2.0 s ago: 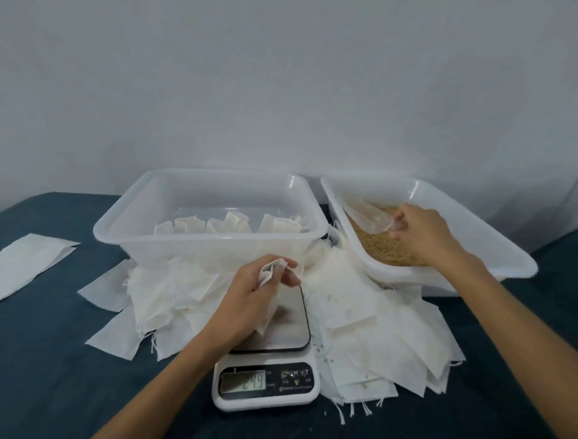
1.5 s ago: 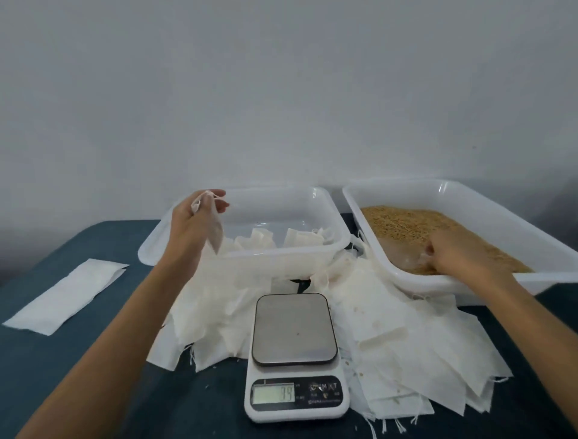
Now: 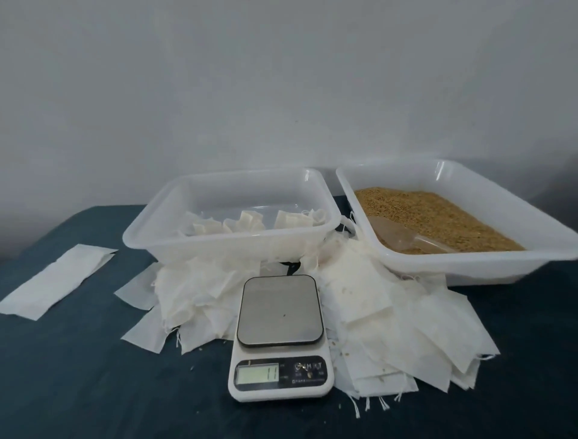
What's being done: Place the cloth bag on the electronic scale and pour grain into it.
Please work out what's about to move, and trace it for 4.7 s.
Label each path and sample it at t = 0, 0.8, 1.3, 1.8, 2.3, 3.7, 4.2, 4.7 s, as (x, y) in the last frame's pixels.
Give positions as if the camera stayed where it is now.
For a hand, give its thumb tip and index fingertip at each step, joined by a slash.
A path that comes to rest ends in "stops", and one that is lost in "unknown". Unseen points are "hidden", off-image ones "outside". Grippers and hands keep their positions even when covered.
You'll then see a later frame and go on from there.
white drawstring cloth bag: hidden hidden hidden hidden (361, 273) (344, 271) (356, 265) (336, 266)

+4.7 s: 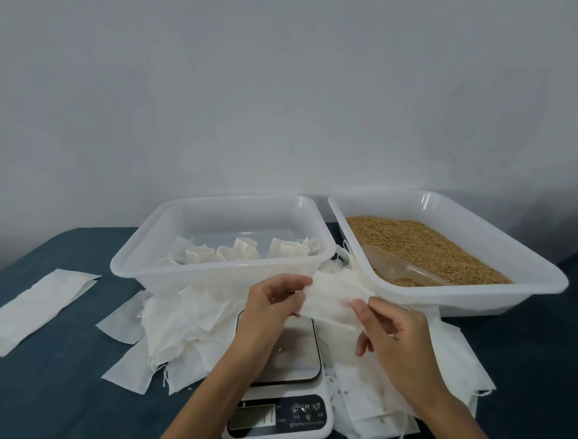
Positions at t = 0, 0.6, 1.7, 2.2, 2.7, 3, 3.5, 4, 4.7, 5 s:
clear plastic scoop: (393, 265) (393, 265) (393, 265) (393, 265) (393, 265) (393, 265) (393, 265) (396, 261) (421, 240) (419, 249)
white drawstring cloth bag: (334, 300) (296, 302) (293, 310) (289, 317) (290, 314) (294, 316) (289, 299) stops
left hand: (300, 297)/(310, 282) (320, 309)/(313, 297) (320, 307)/(322, 307) (321, 322)/(316, 318) (319, 321)/(308, 301) (317, 322)/(311, 303) (316, 311)/(306, 292) stops
right hand: (355, 302)/(369, 336) (398, 237)/(394, 240) (308, 298)/(289, 295) (294, 307)/(289, 312) (287, 299)/(281, 308) (291, 297)/(285, 312) (313, 224)/(310, 248) (411, 279)/(412, 260) (454, 243)/(452, 240) (453, 241)/(439, 238)

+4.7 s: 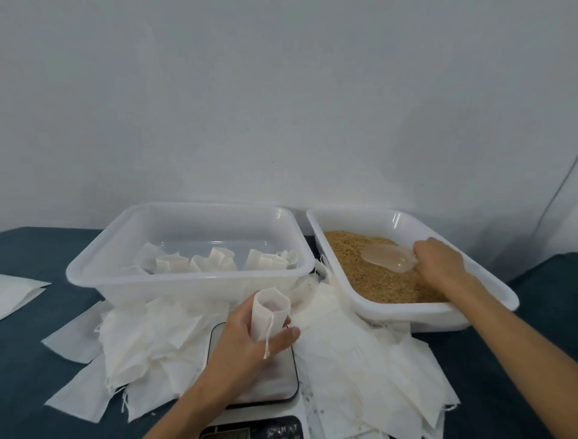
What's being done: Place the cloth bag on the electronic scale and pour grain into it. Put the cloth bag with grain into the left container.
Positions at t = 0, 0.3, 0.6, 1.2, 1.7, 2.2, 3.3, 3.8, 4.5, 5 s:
clear plastic scoop: (393, 258) (391, 267) (376, 278) (370, 258) (302, 282) (296, 279) (299, 277) (301, 281) (373, 275) (383, 283)
white drawstring cloth bag: (269, 316) (269, 317) (269, 317) (258, 312) (262, 313) (261, 319) (262, 324) (262, 327) (222, 290) (182, 236)
left hand: (299, 331)/(287, 313) (301, 330)/(289, 311) (300, 331)/(288, 312) (289, 324)/(279, 308) (287, 319)/(279, 296) (286, 326)/(279, 306) (287, 320)/(279, 305) (287, 319)/(279, 305) (222, 258)/(241, 270) (188, 221)/(189, 229)
right hand: (422, 262)/(420, 259) (421, 260)/(409, 257) (392, 282)/(389, 277) (391, 274)/(390, 269) (339, 280)/(325, 266) (343, 264)/(322, 247) (353, 258)/(326, 246) (348, 271)/(328, 257) (393, 286)/(400, 284) (312, 272)/(304, 270)

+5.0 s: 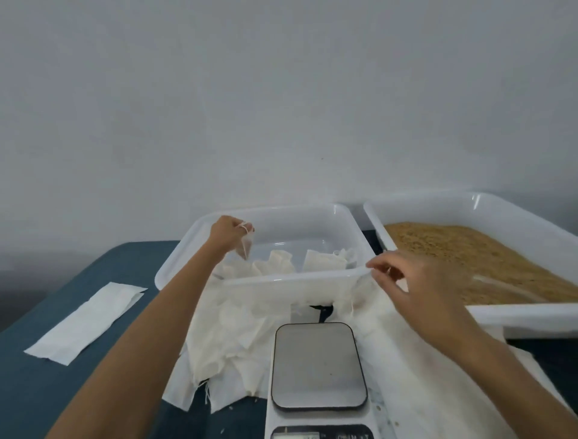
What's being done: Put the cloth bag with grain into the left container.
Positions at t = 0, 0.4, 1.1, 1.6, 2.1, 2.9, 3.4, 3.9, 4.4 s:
white drawstring cloth bag: (244, 242) (242, 247) (238, 257) stops
white drawstring cloth bag: hidden hidden (457, 395) (399, 319) (342, 295) (335, 306) (338, 305) (343, 310) (337, 300)
left hand: (248, 226)/(249, 234) (247, 241)/(248, 225) (456, 438)/(467, 423) (362, 309)/(361, 320) (323, 296)/(312, 312) (325, 302)/(330, 308) (330, 304)/(332, 306) (346, 312)/(344, 303) (321, 302)/(300, 282)
right hand: (373, 272)/(364, 271) (378, 276)/(369, 271) (423, 251)/(409, 246) (419, 244)/(401, 247) (364, 283)/(374, 269) (355, 302)/(359, 298) (347, 304)/(358, 304) (341, 299)/(337, 306) (366, 282)/(364, 288)

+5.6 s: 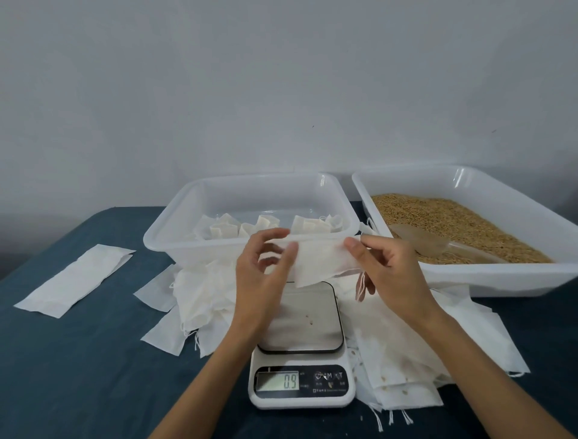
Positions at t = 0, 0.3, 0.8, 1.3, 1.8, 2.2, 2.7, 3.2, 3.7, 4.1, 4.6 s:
clear plastic scoop: (429, 242) (429, 242) (427, 241) (435, 239) (444, 227) (430, 242) (432, 216) (348, 231) (351, 238) (345, 238) (346, 241)
white drawstring cloth bag: (322, 258) (323, 276) (307, 271) (307, 275) (303, 271) (299, 269) (298, 268) (304, 271) (306, 276) stops
left hand: (296, 246)/(288, 233) (336, 288)/(335, 256) (340, 275)/(328, 256) (336, 268)/(328, 258) (331, 270)/(322, 258) (327, 268)/(320, 256) (326, 269)/(317, 258) (329, 269)/(321, 261) (332, 272)/(322, 262) (331, 270)/(323, 260) (335, 278)/(325, 259)
right hand: (349, 239)/(356, 267) (327, 246)/(339, 275) (444, 253)/(453, 236) (462, 244)/(464, 236) (481, 218)/(462, 214) (464, 239)/(445, 237) (459, 237)/(455, 228) (383, 236)/(361, 213) (389, 223)/(361, 207) (397, 222)/(361, 204) (407, 224)/(364, 206)

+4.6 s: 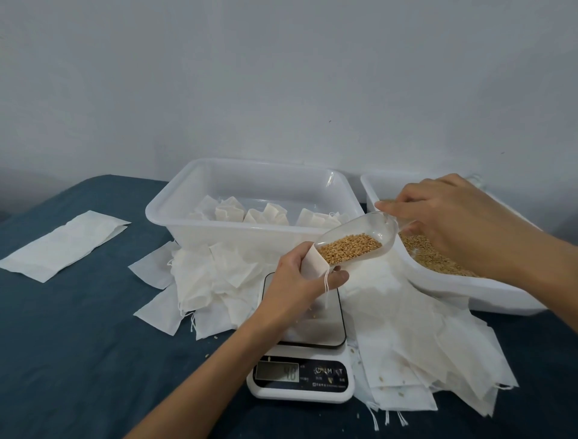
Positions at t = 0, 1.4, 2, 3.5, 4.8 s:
right hand: (422, 231)/(383, 207) (412, 230)/(383, 208) (414, 231)/(383, 211) (415, 229)/(384, 210) (406, 237)/(375, 219)

